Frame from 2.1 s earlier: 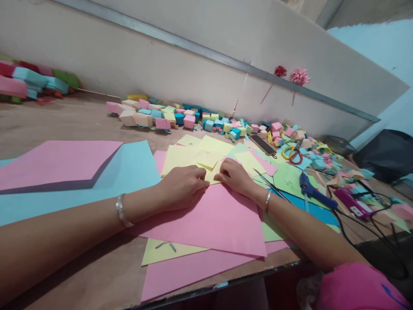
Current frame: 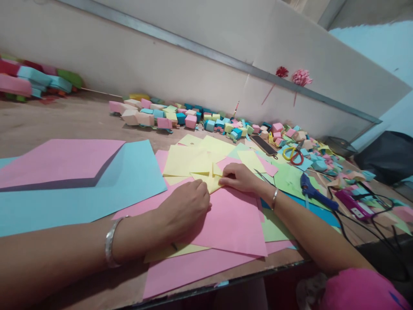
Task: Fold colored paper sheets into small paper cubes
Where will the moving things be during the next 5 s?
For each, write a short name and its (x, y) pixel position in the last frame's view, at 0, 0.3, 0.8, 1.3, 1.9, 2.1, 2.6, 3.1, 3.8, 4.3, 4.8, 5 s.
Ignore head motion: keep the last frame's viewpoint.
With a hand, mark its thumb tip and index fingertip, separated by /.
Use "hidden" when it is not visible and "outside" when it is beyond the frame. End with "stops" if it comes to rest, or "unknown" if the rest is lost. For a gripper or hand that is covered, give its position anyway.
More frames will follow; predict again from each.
folded yellow paper: (210, 179) (210, 179) (209, 177) (210, 176) (211, 176) (211, 176) (211, 173) (208, 169) (211, 173) (209, 173) stops
left hand: (208, 203)/(202, 207) (207, 205)/(202, 209) (208, 202)/(203, 205) (209, 202)/(206, 203) (212, 202)/(213, 200) (213, 202)/(212, 202) (211, 195)/(207, 199) (200, 184)/(200, 190) (203, 177)/(200, 182) (201, 169)/(199, 174) (199, 170)/(200, 167) (199, 172)/(199, 167)
right hand: (220, 181)/(229, 183) (216, 183)/(227, 183) (215, 182)/(227, 182) (212, 180)/(227, 182) (219, 185)/(229, 177) (226, 181)/(231, 176) (229, 178)/(216, 176) (221, 176)/(217, 179) (217, 175)/(213, 177) (218, 173)/(217, 175) stops

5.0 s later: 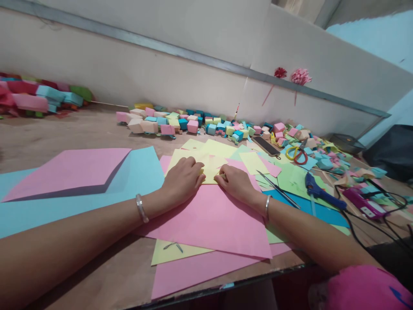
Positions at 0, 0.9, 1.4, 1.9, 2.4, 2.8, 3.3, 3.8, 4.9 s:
folded yellow paper: (210, 176) (212, 177) (214, 166) (214, 170) (215, 169) (216, 168) (215, 168) (209, 175) (213, 177)
left hand: (202, 175)/(201, 171) (199, 175)/(210, 167) (209, 169)/(204, 164) (211, 171)/(206, 179) (209, 169)/(212, 167) (203, 168)/(210, 165) (209, 169)/(207, 158) (214, 180)/(217, 176) (209, 183)/(221, 177)
right hand: (219, 176)/(222, 179) (219, 176)/(219, 167) (222, 172)/(222, 167) (221, 172)/(221, 170) (224, 173)/(218, 166) (229, 173)/(222, 171) (229, 168)/(221, 160) (215, 180)/(215, 183) (222, 180)/(219, 179)

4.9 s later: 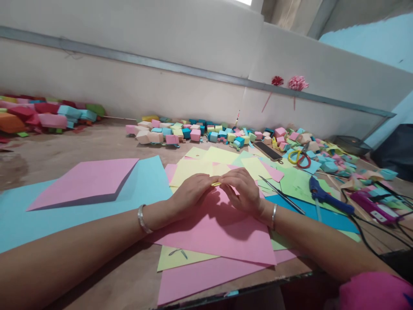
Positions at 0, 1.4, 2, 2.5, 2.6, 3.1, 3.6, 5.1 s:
folded yellow paper: (216, 183) (215, 181) (205, 182) (204, 176) (204, 175) (206, 176) (208, 176) (204, 178)
left hand: (212, 189)/(223, 183) (215, 186)/(214, 193) (205, 168)/(200, 175) (201, 163)/(196, 173) (203, 165)/(198, 176) (208, 172)/(206, 174) (209, 174)/(203, 179) (200, 178)/(207, 177)
right hand: (224, 186)/(221, 185) (218, 179)/(220, 182) (204, 175)/(216, 185) (206, 177)/(214, 187) (206, 175)/(212, 185) (215, 169)/(213, 172) (216, 170)/(215, 173) (208, 178)/(208, 179)

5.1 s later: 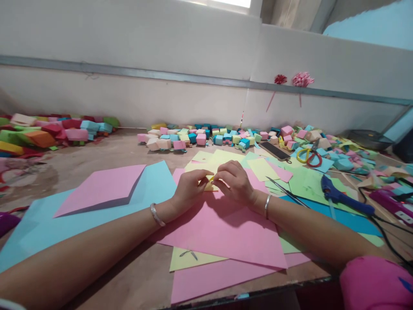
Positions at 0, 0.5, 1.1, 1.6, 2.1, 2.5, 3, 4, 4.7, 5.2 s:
folded yellow paper: (211, 181) (211, 181) (214, 180) (212, 180) (214, 177) (212, 178) (210, 185) (218, 173) (223, 188) (218, 192)
left hand: (207, 181)/(214, 180) (206, 180)/(210, 183) (208, 181)/(212, 185) (212, 179)/(213, 185) (214, 181)/(213, 186) (216, 179)/(215, 180) (215, 170)/(211, 175) (221, 178)/(215, 186) (217, 207)/(213, 208) (224, 208)/(217, 215)
right hand: (214, 180)/(215, 181) (218, 178)/(213, 180) (220, 175)/(218, 173) (219, 176)/(216, 178) (220, 170)/(219, 168) (216, 174)/(218, 175) (214, 175)/(217, 178) (223, 166)/(227, 170) (227, 179)/(228, 178) (222, 201)/(225, 205)

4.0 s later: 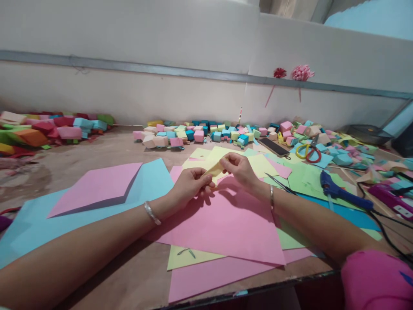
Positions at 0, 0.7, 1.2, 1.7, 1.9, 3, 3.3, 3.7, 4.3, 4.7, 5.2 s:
folded yellow paper: (216, 171) (221, 185) (215, 189) (219, 186) (219, 186) (219, 185) (222, 180) (218, 179) (209, 173) (211, 168) (209, 172)
left hand: (218, 176)/(212, 183) (215, 204)/(211, 206) (222, 205)/(214, 213) (217, 207)/(211, 208) (216, 205)/(212, 209) (213, 203)/(212, 211) (215, 194)/(211, 197) (210, 186)/(213, 179) (203, 176)/(207, 169) (201, 171)/(203, 166) (198, 178)/(202, 161)
right hand: (221, 163)/(225, 167) (225, 176)/(226, 175) (220, 198)/(223, 203) (230, 194)/(232, 197) (225, 193)/(227, 198) (233, 195)/(230, 197) (238, 178)/(236, 183) (232, 176)/(229, 179) (215, 172)/(215, 163) (217, 169)/(217, 159) (215, 177)/(215, 156)

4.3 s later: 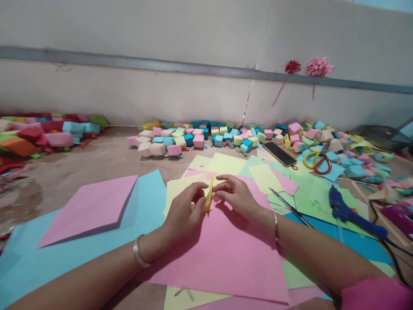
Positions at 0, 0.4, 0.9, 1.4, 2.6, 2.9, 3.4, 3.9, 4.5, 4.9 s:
folded yellow paper: (210, 195) (212, 190) (210, 193) (205, 198) (208, 209) (206, 216) (206, 216) (206, 216) (205, 210) (206, 202)
left hand: (203, 199)/(208, 191) (201, 195)/(204, 188) (198, 200)/(202, 180) (207, 192)/(203, 179) (209, 197)/(209, 194) (211, 193)/(209, 202) (209, 195)/(210, 203) (209, 197)/(211, 204) (207, 189)/(207, 196) (205, 189)/(203, 188)
right hand: (217, 194)/(216, 180) (219, 191)/(219, 177) (216, 200)/(216, 173) (212, 199)/(211, 177) (222, 193)/(219, 193) (219, 197)/(215, 198) (214, 197)/(215, 200) (216, 200)/(216, 202) (215, 191)/(216, 198) (224, 186)/(217, 183)

